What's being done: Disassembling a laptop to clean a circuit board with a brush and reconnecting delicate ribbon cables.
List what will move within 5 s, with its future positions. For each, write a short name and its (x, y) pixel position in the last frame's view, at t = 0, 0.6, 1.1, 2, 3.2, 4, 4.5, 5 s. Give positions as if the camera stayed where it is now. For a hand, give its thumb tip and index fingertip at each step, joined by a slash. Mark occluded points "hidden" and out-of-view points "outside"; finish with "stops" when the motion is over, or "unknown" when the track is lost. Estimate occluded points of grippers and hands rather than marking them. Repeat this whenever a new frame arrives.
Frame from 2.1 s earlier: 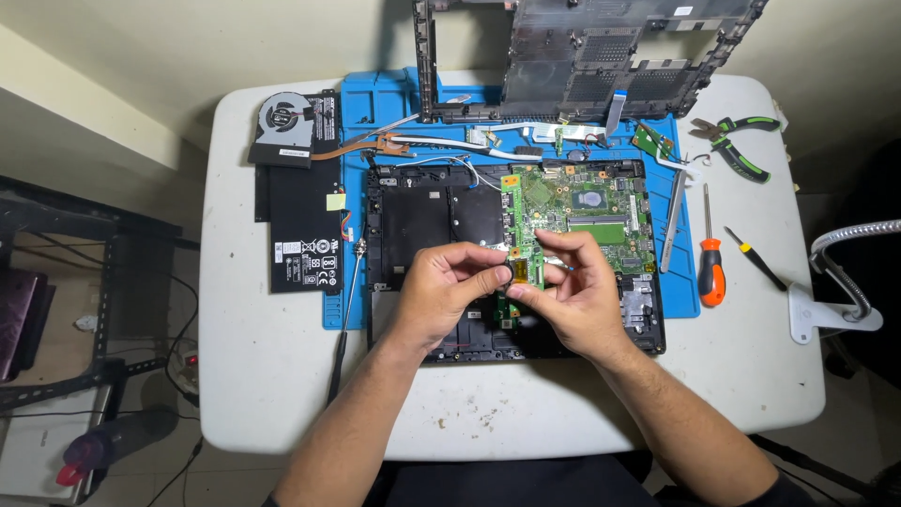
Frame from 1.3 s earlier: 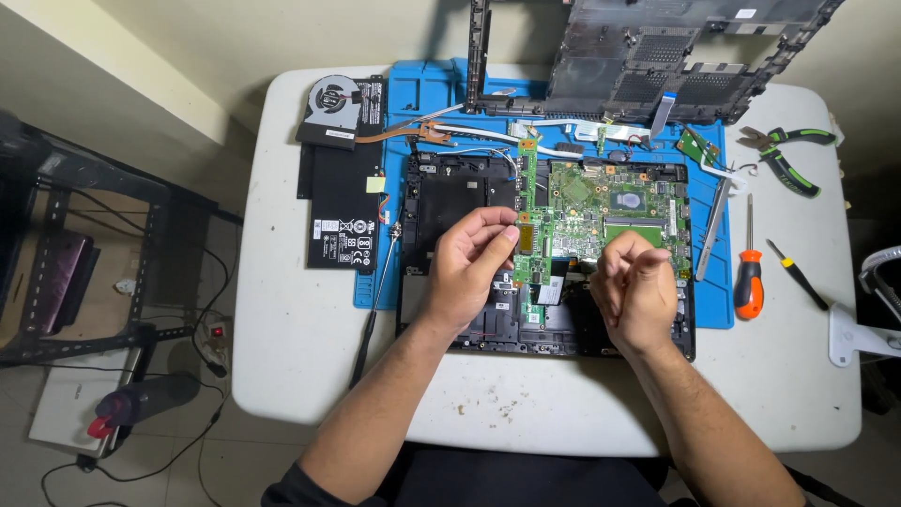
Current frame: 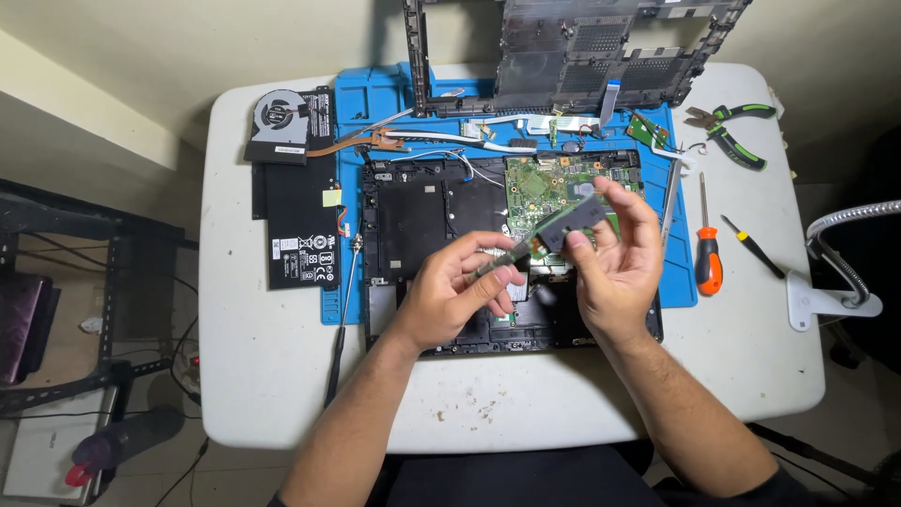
narrow green circuit board: (542, 239) (492, 250) (385, 230) (383, 278) stops
left hand: (507, 273)/(514, 249) (482, 254)/(479, 213) (366, 234)/(365, 204) (369, 283)/(372, 271) (386, 304)/(375, 256) (376, 321)/(375, 278) (384, 322)/(386, 284) (473, 313)/(444, 329)
right hand: (577, 230)/(617, 195) (509, 323)/(499, 319) (484, 299)/(487, 294) (479, 306)/(478, 302) (484, 298)/(486, 298) (485, 299)/(485, 297) (491, 292)/(492, 290) (648, 248)/(611, 278)

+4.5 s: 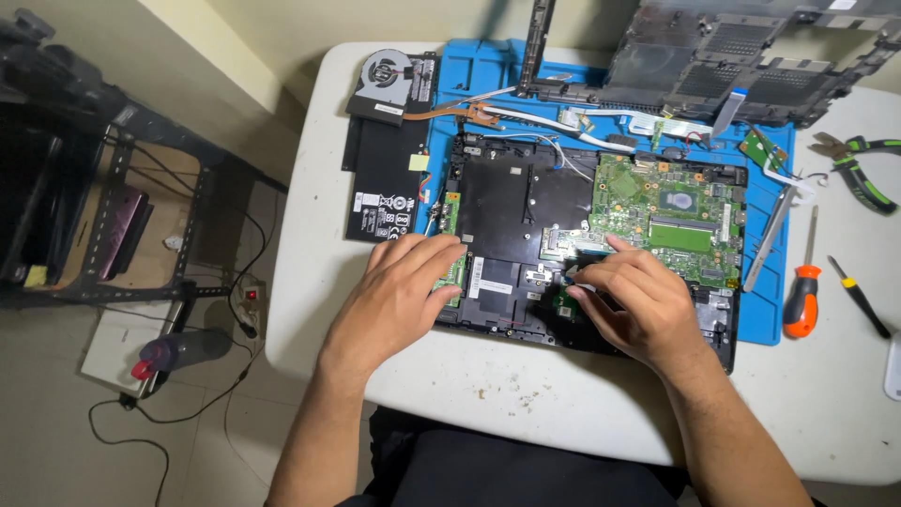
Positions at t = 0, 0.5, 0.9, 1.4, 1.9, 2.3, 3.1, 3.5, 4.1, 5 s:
tiny metal laptop part: hidden hidden hidden hidden hidden hidden hidden hidden (609, 129) (546, 258)
left hand: (454, 290)/(464, 254) (542, 300)/(511, 309) (558, 343)/(492, 338) (529, 281)/(535, 273) (528, 290)/(534, 284) (537, 304)/(515, 307) (534, 301)/(508, 313) (528, 289)/(537, 290) (539, 392)/(497, 392) (544, 274)/(538, 247)
right hand: (570, 282)/(572, 281) (758, 270)/(699, 295) (887, 329)/(769, 293) (847, 240)/(789, 245) (835, 194)/(830, 203) (775, 186)/(782, 179) (596, 134)/(598, 113) (592, 130)/(598, 109) (609, 136)/(625, 135) (564, 261)/(566, 251)

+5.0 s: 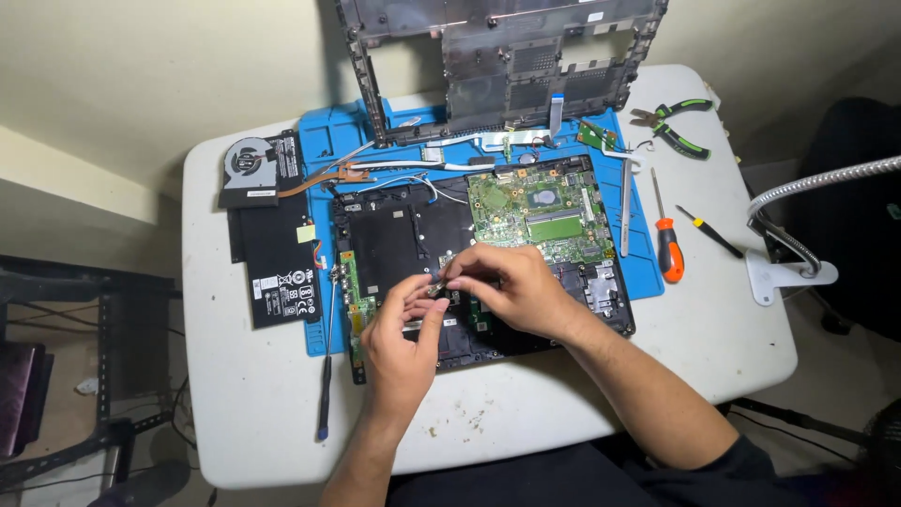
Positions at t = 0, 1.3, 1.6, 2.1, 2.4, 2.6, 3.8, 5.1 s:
metal tweezers: (625, 207) (629, 211) (514, 299) (498, 305) (499, 306) (501, 304) (501, 305) (507, 278)
tiny metal laptop part: (436, 287) (432, 290) (431, 297) (438, 306) (439, 308) (437, 308) (445, 310) (463, 246)
left hand: (441, 302)/(429, 279) (426, 294)/(431, 283) (424, 303)/(430, 295) (427, 307)/(434, 302) (426, 307)/(435, 300) (421, 306)/(433, 302) (428, 310)/(437, 304) (340, 358)/(321, 349)
right hand: (451, 285)/(451, 275) (638, 231)/(629, 202) (512, 300)/(495, 296) (496, 305)/(487, 303) (496, 305)/(482, 297) (500, 303)/(485, 293) (499, 303)/(486, 293) (507, 278)/(484, 271)

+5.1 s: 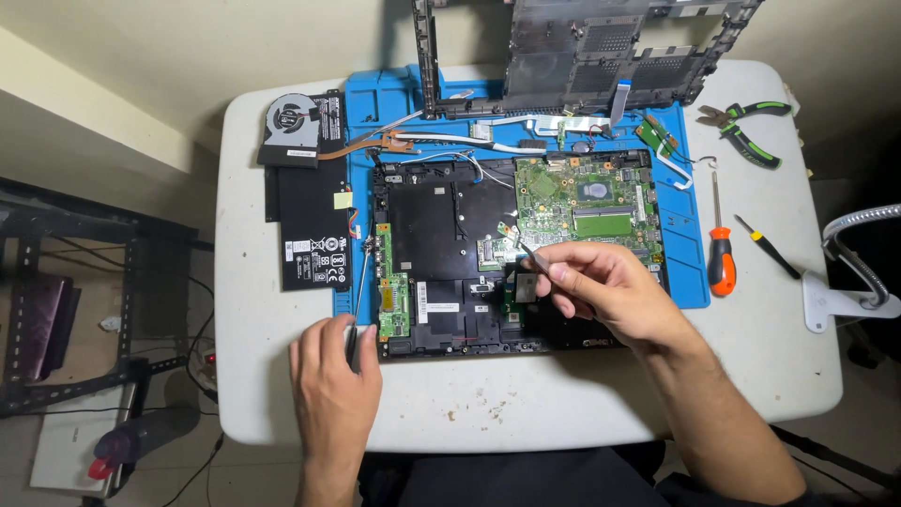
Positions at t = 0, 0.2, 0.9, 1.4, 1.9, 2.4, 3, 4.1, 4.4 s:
metal tweezers: (550, 272) (554, 277) (587, 262) (592, 252) (604, 253) (593, 264) (568, 276) (595, 289) (591, 292)
white toothbrush with dark bristles: (472, 141) (472, 141) (472, 141) (472, 143) (489, 216) (505, 293) (491, 260) (497, 305) (495, 311)
tiny metal laptop part: (510, 232) (508, 253) (538, 244) (535, 236) (556, 235) (541, 251) (522, 272) (551, 299) (548, 295)
left hand: (369, 331)/(351, 320) (362, 340)/(353, 320) (415, 251)/(409, 232) (477, 147)/(481, 137) (473, 228)/(490, 213) (489, 305)/(497, 286) (531, 284)/(501, 254) (492, 317)/(501, 287) (486, 315)/(495, 296)
right hand: (552, 272)/(528, 261) (548, 273)/(530, 266) (572, 251)/(558, 246) (583, 245)/(573, 238) (588, 243)/(578, 239) (576, 256)/(570, 244) (556, 272)/(545, 266) (565, 297)/(569, 292) (557, 292)/(554, 283)

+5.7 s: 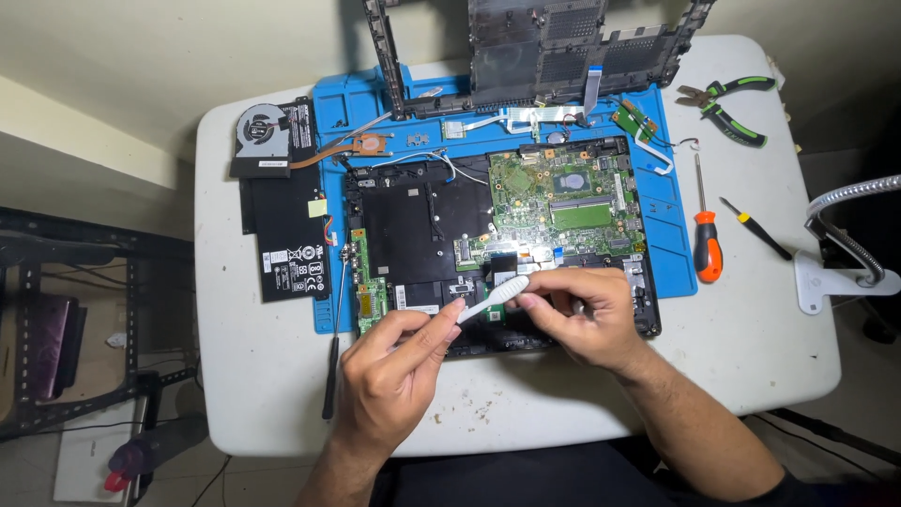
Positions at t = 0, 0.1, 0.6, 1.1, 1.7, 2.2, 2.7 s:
metal tweezers: (566, 300) (567, 300) (572, 308) (571, 307) (587, 290) (568, 294) (567, 288)
white toothbrush with dark bristles: (458, 318) (460, 319) (467, 324) (466, 322) (467, 316) (438, 313) (449, 318)
tiny metal laptop part: (512, 303) (516, 300) hidden hidden hidden (525, 283) hidden
left hand: (450, 325)/(458, 304) (451, 327)/(459, 305) (460, 331)/(466, 309) (460, 331)/(466, 307) (460, 325)/(466, 300) (434, 323)/(436, 299) (445, 324)/(447, 301)
right hand: (521, 299)/(519, 292) (527, 296)/(527, 285) (523, 303)/(525, 292) (526, 304)/(528, 291) (549, 281)/(551, 275) (542, 287)/(541, 278) (524, 289)/(528, 280)

